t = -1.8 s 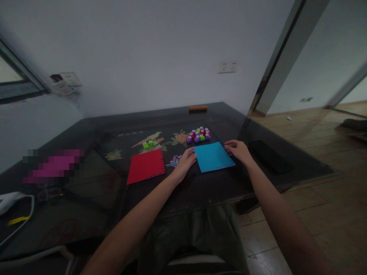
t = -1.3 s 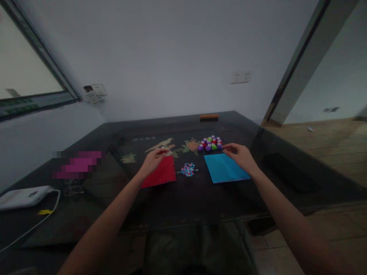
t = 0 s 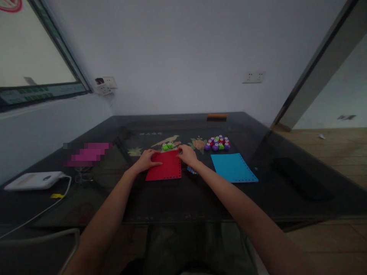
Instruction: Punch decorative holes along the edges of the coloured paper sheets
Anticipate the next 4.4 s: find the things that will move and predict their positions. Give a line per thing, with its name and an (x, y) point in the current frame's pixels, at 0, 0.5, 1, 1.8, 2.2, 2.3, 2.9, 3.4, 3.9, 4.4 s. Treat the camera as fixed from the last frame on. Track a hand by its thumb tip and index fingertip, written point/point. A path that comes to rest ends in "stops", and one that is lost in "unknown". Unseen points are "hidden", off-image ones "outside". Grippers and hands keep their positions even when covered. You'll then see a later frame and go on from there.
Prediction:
red paper sheet: (164, 165) (164, 164) (166, 153) (174, 149) (150, 133) (145, 132) (141, 131) (144, 132) stops
left hand: (162, 163)/(160, 154) (160, 158)/(158, 148) (162, 152)/(162, 152) (170, 161)/(168, 165) (157, 146)/(157, 147) (154, 145)/(154, 144) (153, 144)/(153, 143) (156, 145)/(156, 144) stops
right hand: (178, 156)/(177, 153) (176, 154)/(176, 154) (179, 144)/(182, 145) (186, 137)/(188, 136) (183, 129)/(181, 135) (180, 133)/(179, 137) (169, 146)/(172, 143) stops

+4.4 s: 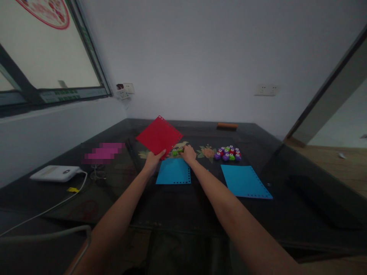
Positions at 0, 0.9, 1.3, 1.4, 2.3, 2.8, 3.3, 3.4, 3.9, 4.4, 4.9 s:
red paper sheet: (159, 137) (193, 136) (197, 144) (198, 144) (199, 145) (203, 144) (206, 148) stops
green craft punch: (181, 150) (218, 160) (213, 164) (211, 165) (214, 168) stops
left hand: (167, 150)/(167, 150) (200, 154)/(198, 153) (202, 161)/(201, 162) (203, 162)/(202, 163) (203, 162)/(202, 165) (205, 164)/(203, 166) (206, 167)/(205, 167) (207, 168)/(205, 167) (206, 169)/(205, 170) stops
right hand: (180, 153)/(182, 150) (217, 164)/(218, 159) (214, 167)/(215, 162) (213, 169)/(213, 163) (212, 169)/(212, 165) stops

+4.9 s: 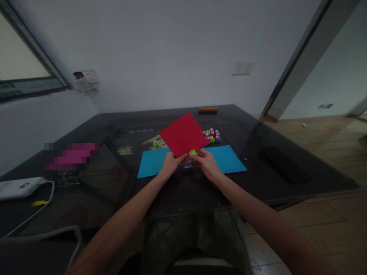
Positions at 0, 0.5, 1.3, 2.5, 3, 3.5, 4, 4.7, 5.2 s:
red paper sheet: (184, 136) (184, 135) (185, 135) (182, 135) (179, 132) (175, 130) stops
left hand: (187, 155)/(187, 157) (187, 155)/(187, 156) (187, 155)/(187, 157) (186, 153)/(186, 154) (184, 151)/(184, 155) (181, 148)/(182, 151) stops
right hand: (190, 155)/(191, 151) (190, 155)/(191, 151) (190, 155)/(192, 150) (189, 155)/(190, 148) (189, 153)/(190, 148) (196, 145)/(189, 152) (197, 144)/(191, 152) (188, 153)/(185, 157) (188, 161)/(186, 151)

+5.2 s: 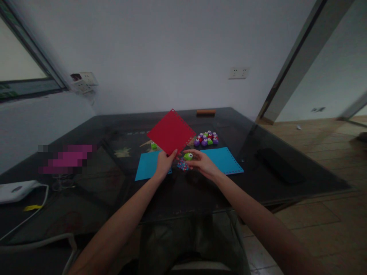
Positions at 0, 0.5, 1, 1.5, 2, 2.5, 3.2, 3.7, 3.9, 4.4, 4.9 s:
red paper sheet: (171, 133) (174, 137) (180, 139) (185, 142) (187, 143) (190, 143) (205, 140) (221, 153) (221, 156) (221, 159) (220, 161)
green craft punch: (188, 157) (199, 142) (224, 137) (222, 139) stops
left hand: (177, 149)/(179, 155) (180, 152)/(180, 156) (183, 155)/(183, 160) (186, 157)/(185, 163) (187, 158)/(185, 161) (187, 158)/(187, 158) (186, 151)/(183, 143) (204, 161)/(207, 154) (203, 165)/(208, 162) (207, 168)/(207, 161) (208, 170)/(207, 163)
right hand: (186, 163)/(184, 153) (198, 147)/(198, 140) (222, 138)/(224, 134) (220, 141)/(221, 136) (225, 138)/(224, 134) (204, 139)/(203, 139) (217, 140)/(218, 140) (232, 151)/(232, 152) stops

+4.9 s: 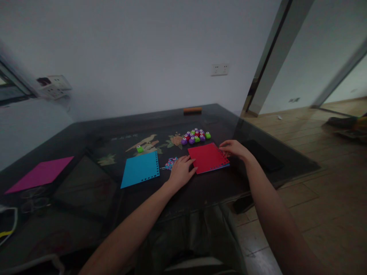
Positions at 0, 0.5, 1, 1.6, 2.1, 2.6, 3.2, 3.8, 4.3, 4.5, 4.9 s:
blue paper sheet: (141, 169) (141, 169) (141, 169) (141, 169) (141, 169) (141, 169) (141, 169) (141, 169) (138, 156) (147, 148) (164, 145)
left hand: (196, 168)/(195, 160) (196, 168)/(195, 160) (196, 167)/(196, 160) (196, 167)/(195, 160) (182, 156)/(185, 152) (130, 156)/(132, 154) (136, 167)/(134, 157) (132, 162)/(131, 158) (131, 151)/(133, 148) (142, 156)/(143, 154) (160, 160)/(159, 167)
right hand: (219, 149)/(220, 148) (219, 151)/(220, 152) (219, 151)/(219, 151) (219, 151)/(220, 151) (218, 148)/(219, 148) (178, 151)/(177, 151) (151, 166)/(152, 153) (153, 157)/(153, 152) (152, 145)/(156, 144) (160, 139)/(165, 138) (180, 142)/(182, 143)

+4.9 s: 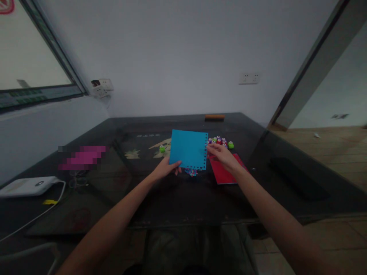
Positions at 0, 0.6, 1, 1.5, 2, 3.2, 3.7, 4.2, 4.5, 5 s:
blue paper sheet: (189, 149) (193, 148) (198, 145) (203, 141) (202, 141) (210, 134) (206, 138) (205, 139) (204, 140) (202, 139)
green craft punch: (162, 149) (162, 149) (162, 149) (162, 149) (161, 149) (189, 155) (195, 161) (195, 160) (192, 157) (193, 158)
left hand: (183, 163)/(180, 170) (187, 162)/(185, 170) (184, 167)/(183, 160) (162, 147)/(159, 145) (166, 150)/(163, 145) (192, 157)/(191, 153) (198, 167)/(196, 159) (198, 164)/(195, 158) (195, 160)/(194, 157) (194, 159)/(194, 158)
right hand: (205, 148)/(206, 150) (197, 164)/(198, 162) (199, 160)/(201, 160) (202, 156)/(203, 156) (202, 157)/(203, 157) (207, 151)/(207, 152) (204, 156)/(205, 151) (203, 157)/(204, 153) (202, 158)/(203, 155) (201, 159)/(202, 155)

